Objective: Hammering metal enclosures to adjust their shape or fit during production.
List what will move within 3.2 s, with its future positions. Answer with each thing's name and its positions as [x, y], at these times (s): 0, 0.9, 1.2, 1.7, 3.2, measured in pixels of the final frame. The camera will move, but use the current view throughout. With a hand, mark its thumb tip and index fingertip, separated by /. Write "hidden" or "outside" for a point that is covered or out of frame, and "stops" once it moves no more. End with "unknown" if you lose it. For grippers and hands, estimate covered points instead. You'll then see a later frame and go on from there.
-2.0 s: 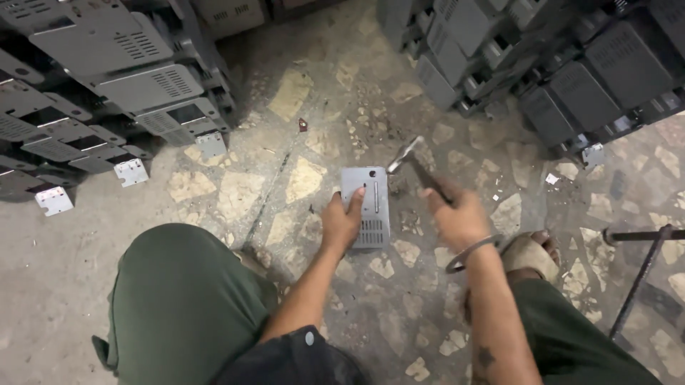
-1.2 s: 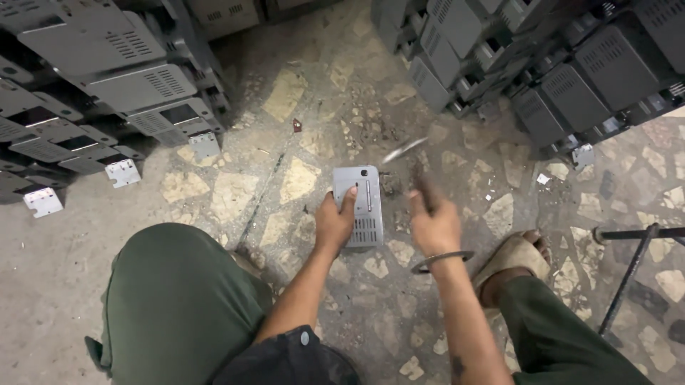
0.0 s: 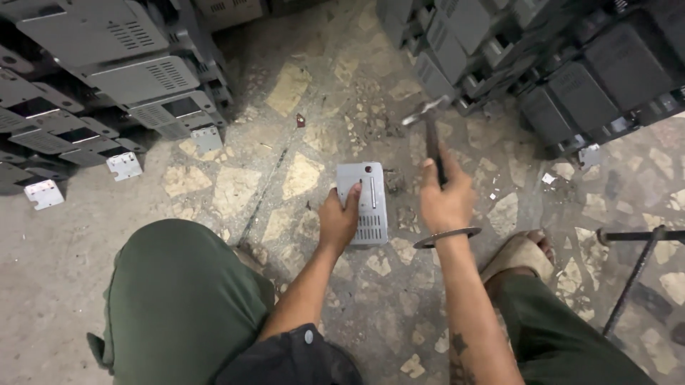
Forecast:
ball-peen hammer: [432, 141] [476, 186] [476, 244] [501, 264] [445, 261]
grey vented metal enclosure: [363, 203] [364, 202] [364, 198] [360, 195] [354, 192]
left hand: [362, 185]/[352, 201] [359, 184]/[349, 198] [353, 185]/[350, 198] [348, 184]/[344, 192] [342, 183]/[341, 196]
right hand: [429, 160]/[435, 151] [467, 218]/[479, 199] [442, 273]/[458, 261] [456, 281]/[495, 271] [415, 282]/[446, 264]

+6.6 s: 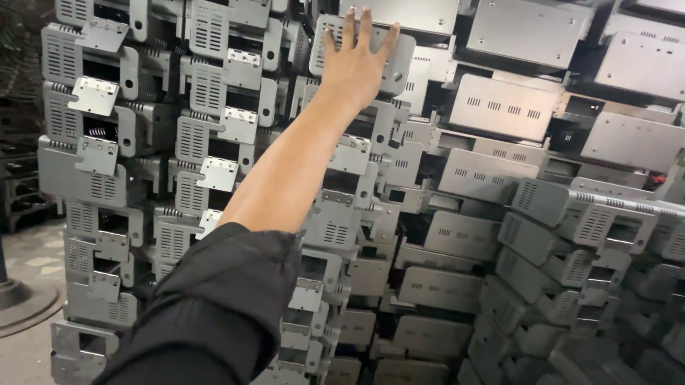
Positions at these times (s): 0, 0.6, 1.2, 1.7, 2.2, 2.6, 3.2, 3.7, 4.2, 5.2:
grey vented metal enclosure with hinged flap: [605, 366] [605, 366] outside outside outside outside outside outside outside outside
left hand: [365, 70]/[394, 22] [391, 122]/[387, 77] outside [611, 370]/[610, 371] outside outside outside outside outside outside

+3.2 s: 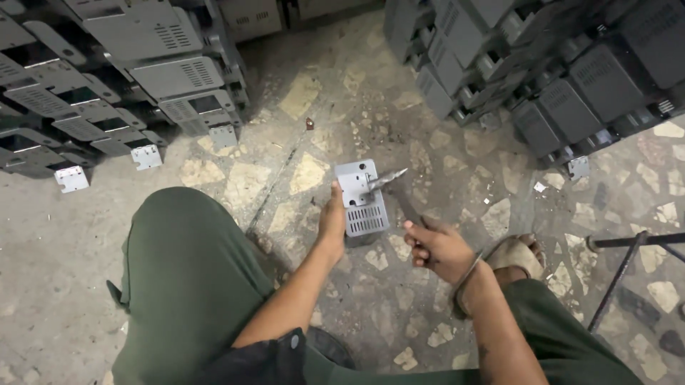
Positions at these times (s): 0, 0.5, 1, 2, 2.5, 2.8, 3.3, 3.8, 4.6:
ball-peen hammer: [405, 203] [420, 204] [432, 242] [422, 230] [427, 225] [443, 228] [430, 235] [423, 229] [434, 249]
left hand: [335, 176]/[347, 193] [354, 186]/[351, 198] [347, 187]/[351, 196] [340, 185]/[342, 194] stops
right hand: [403, 221]/[406, 224] [423, 225]/[425, 232] [421, 264]/[425, 251] [414, 252]/[425, 240] [425, 247]/[437, 236] [426, 247]/[446, 237] [414, 256]/[435, 242] [417, 255]/[424, 239] [408, 262]/[439, 253]

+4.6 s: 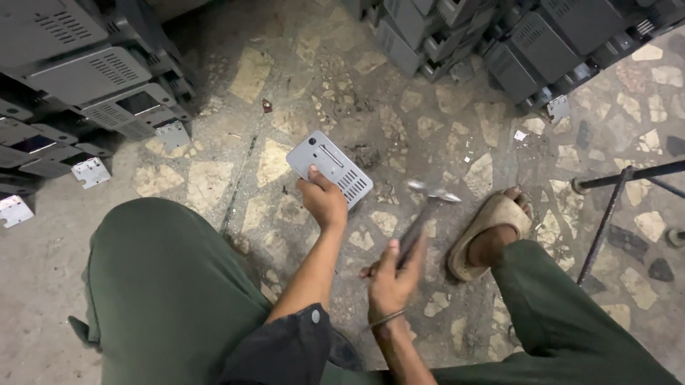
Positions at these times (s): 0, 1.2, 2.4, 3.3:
ball-peen hammer: [418, 225] [432, 191] [396, 208] [432, 206]
grey vented metal enclosure with hinged flap: [330, 171] [352, 216] [342, 211] [350, 212]
left hand: [313, 170]/[317, 179] [338, 196]/[330, 211] stops
right hand: [393, 243]/[425, 228] [418, 208]/[440, 184] [386, 231]/[403, 206] [418, 219]/[439, 204]

